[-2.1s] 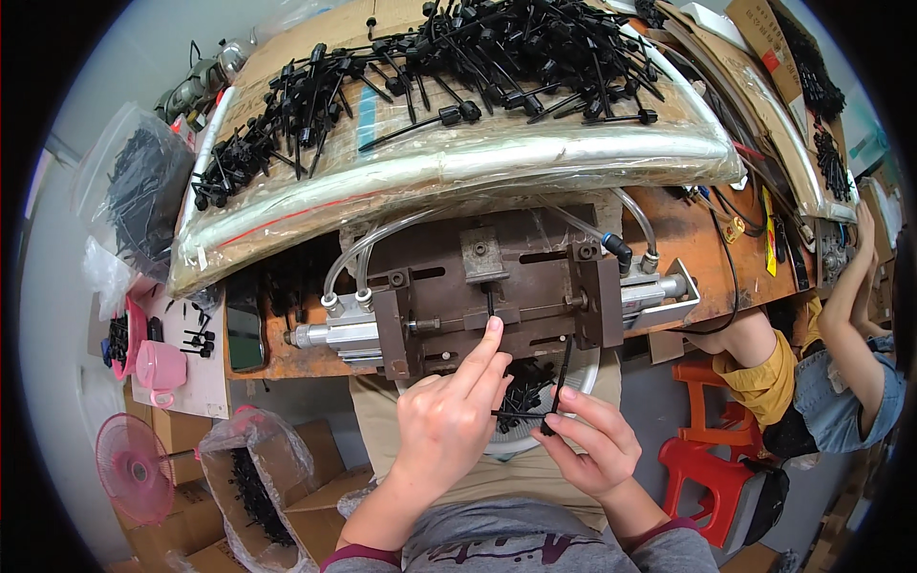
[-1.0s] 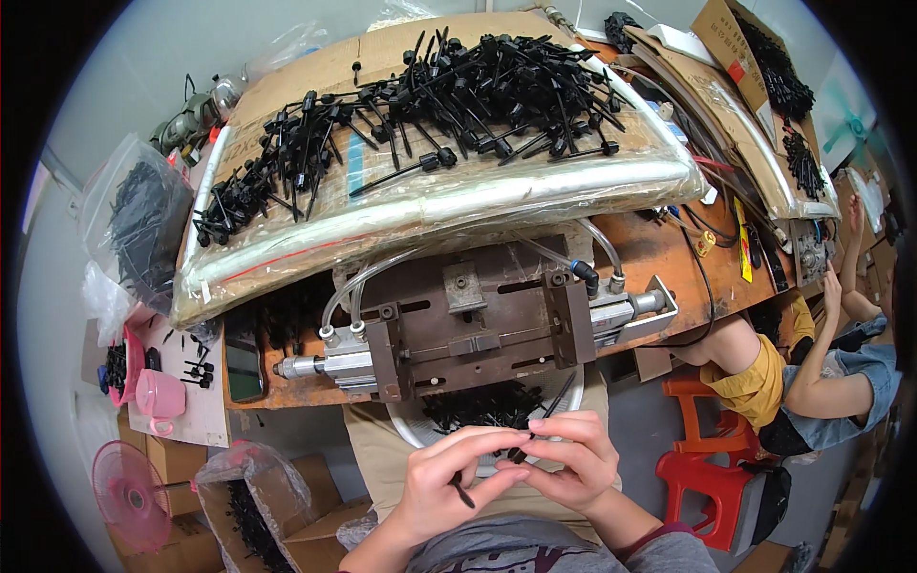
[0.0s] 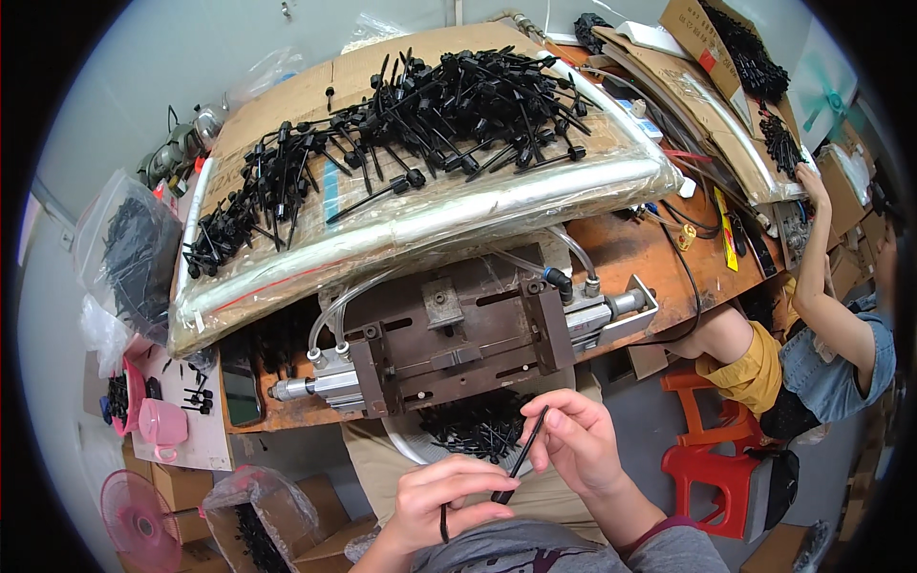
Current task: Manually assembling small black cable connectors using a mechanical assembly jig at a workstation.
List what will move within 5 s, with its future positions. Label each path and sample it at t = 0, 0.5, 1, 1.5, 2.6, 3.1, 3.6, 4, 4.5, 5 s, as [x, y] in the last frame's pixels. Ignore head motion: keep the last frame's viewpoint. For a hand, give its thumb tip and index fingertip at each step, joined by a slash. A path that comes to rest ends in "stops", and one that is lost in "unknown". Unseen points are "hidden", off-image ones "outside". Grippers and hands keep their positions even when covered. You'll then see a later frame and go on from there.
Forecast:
black cable connector: [521, 456] [524, 467] [519, 491] [523, 450] [518, 455] [512, 439] [456, 344] [456, 341] [461, 361] hidden
thin black plastic stem: [444, 521] [445, 532] [442, 546] [470, 536] [465, 541] [471, 532] [507, 441] [508, 434] [512, 461] [517, 445]
left hand: [513, 515]/[511, 483] [511, 515]/[515, 493] [509, 527]/[512, 505] [508, 504]/[512, 482] [507, 505]/[508, 486] [499, 491]/[501, 472] [478, 413]/[471, 397] [478, 413]/[471, 394] [494, 440]/[492, 413] [517, 453]/[513, 435]
right hand: [552, 414]/[527, 410] [549, 418]/[538, 421] [578, 400]/[563, 402] [554, 391]/[538, 405] [541, 412]/[529, 414] [522, 424]/[514, 426] [535, 424]/[525, 422] [531, 430]/[522, 427] [521, 452]/[519, 425] [536, 437]/[526, 425]

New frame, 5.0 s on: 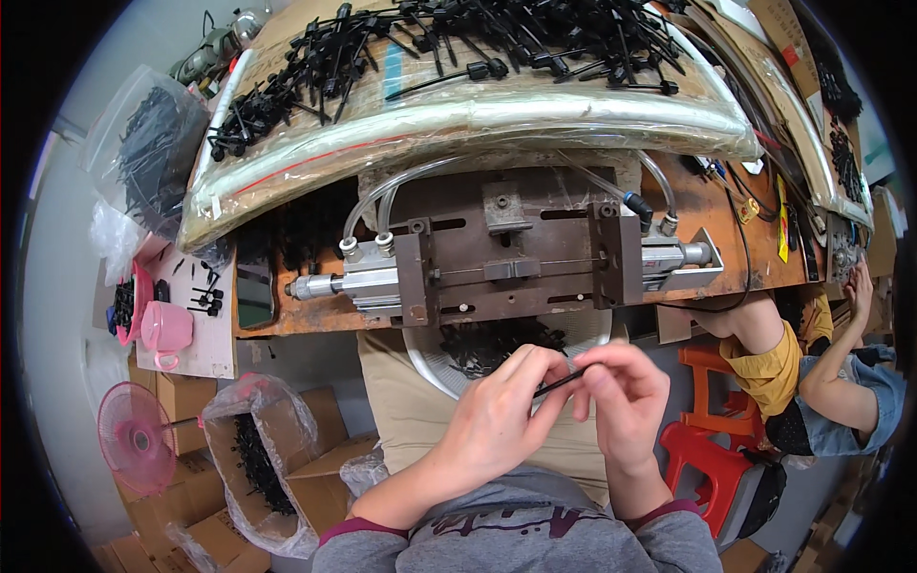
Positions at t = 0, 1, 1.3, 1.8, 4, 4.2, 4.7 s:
thin black plastic stem: [560, 382] [666, 295] [440, 365] hidden hidden hidden hidden
pile of black cable connectors: [484, 29] [484, 29] [484, 29] [484, 29] [470, 24] [451, 27] [449, 22]
left hand: [556, 392]/[556, 370] [521, 409]/[538, 409] [442, 378]/[431, 355] unknown
right hand: [585, 377]/[578, 361] [680, 294]/[663, 290] [455, 372]/[447, 361] [532, 390]/[525, 374] outside/[605, 8] outside/[581, 7] [626, 32]/[627, 20]

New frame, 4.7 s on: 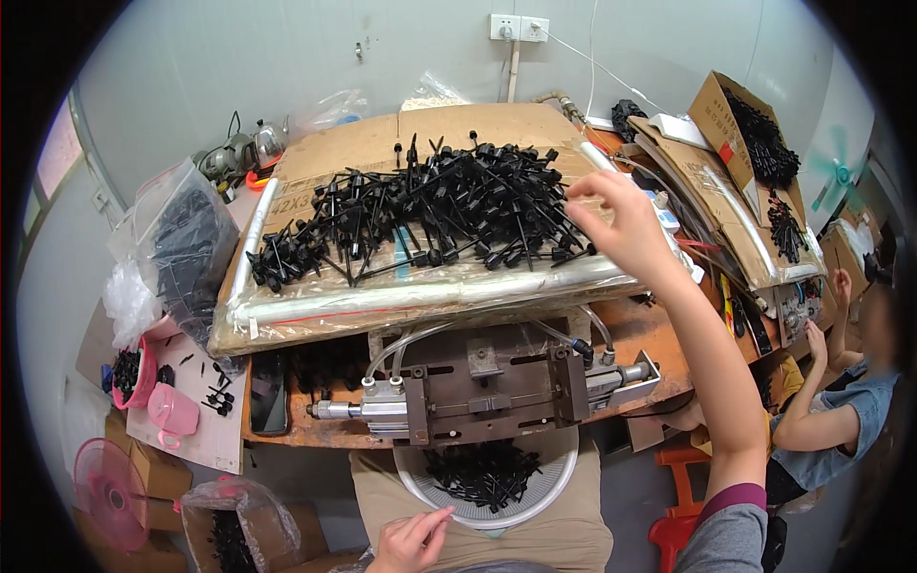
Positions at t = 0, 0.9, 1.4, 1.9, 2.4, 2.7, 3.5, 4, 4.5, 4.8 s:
handful of black cable connectors: hidden hidden hidden [536, 183] [591, 199] [552, 336] [618, 358] [517, 248] [517, 258] [517, 258]
black cable connector: hidden hidden hidden hidden hidden hidden [498, 437] [482, 448] [500, 469] [503, 478]
left hand: [442, 524]/[449, 509] [446, 524]/[451, 517] [446, 523]/[451, 516] [451, 525]/[457, 515] [485, 528]/[496, 518] [485, 477]/[471, 449] [496, 483]/[494, 464] [492, 494]/[488, 475] [492, 514]/[492, 494] [493, 522]/[495, 502]
right hand: [574, 207]/[576, 194] [490, 251]/[487, 252] [490, 250]/[479, 246] [512, 196]/[515, 188] [582, 186]/[572, 186] [550, 329]/[542, 325] [595, 360]/[597, 345] [532, 255]/[524, 223] [507, 428]/[490, 426] [519, 417]/[505, 428]

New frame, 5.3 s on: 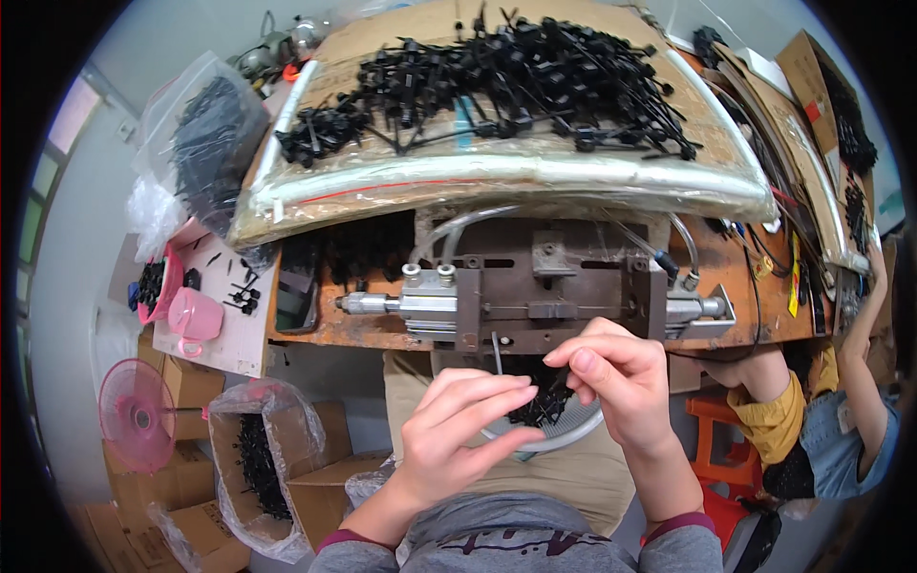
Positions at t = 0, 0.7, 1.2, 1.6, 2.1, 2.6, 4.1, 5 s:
black cable connector: [499, 365] [142, 68] hidden hidden hidden hidden hidden hidden
small bunch of black cable connectors: hidden hidden hidden hidden hidden [592, 136] [471, 350] [461, 354]
left hand: [533, 429]/[531, 397] [139, 70]/[139, 78] [304, 117]/[290, 97] [428, 113]/[412, 74] [599, 147]/[601, 122] [572, 144]/[569, 127] [471, 358]/[481, 352] [458, 363]/[478, 361]
right hand: [569, 356]/[549, 354] [591, 396]/[588, 372] [595, 423]/[593, 397] [597, 420]/[596, 403] [564, 461]/[561, 449] [561, 492]/[557, 471] [544, 386]/[556, 368] [546, 371]/[554, 359]

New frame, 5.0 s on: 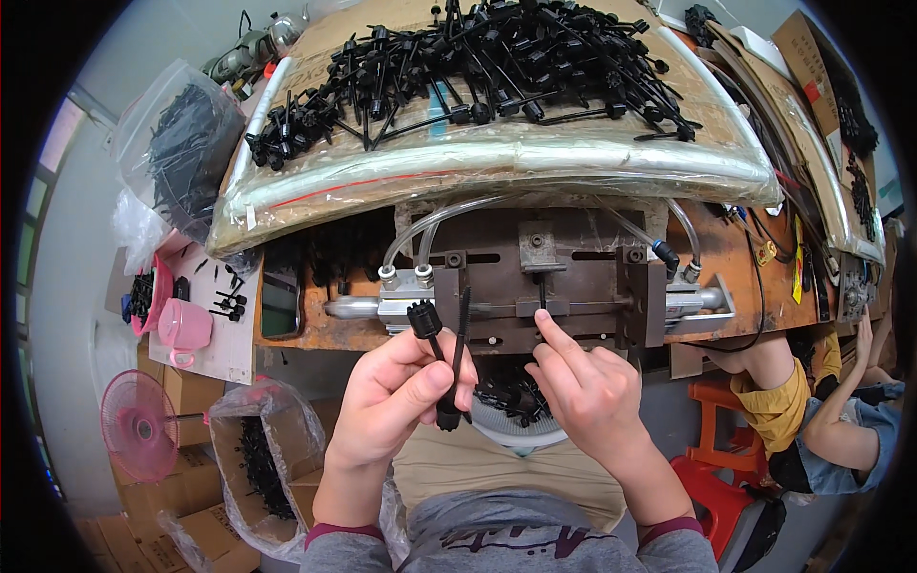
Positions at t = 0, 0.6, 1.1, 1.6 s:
small bunch of black cable connectors: [444, 361] [482, 367] [431, 340] [435, 351]
black cable connector: hidden [531, 431] [545, 297] [537, 294]
left hand: [440, 372]/[463, 367] [474, 366]/[491, 375] [431, 359]/[452, 352] [436, 354]/[447, 350]
right hand: [541, 368]/[549, 357] [551, 466]/[542, 428] [546, 383]/[553, 364] [545, 381]/[545, 364]

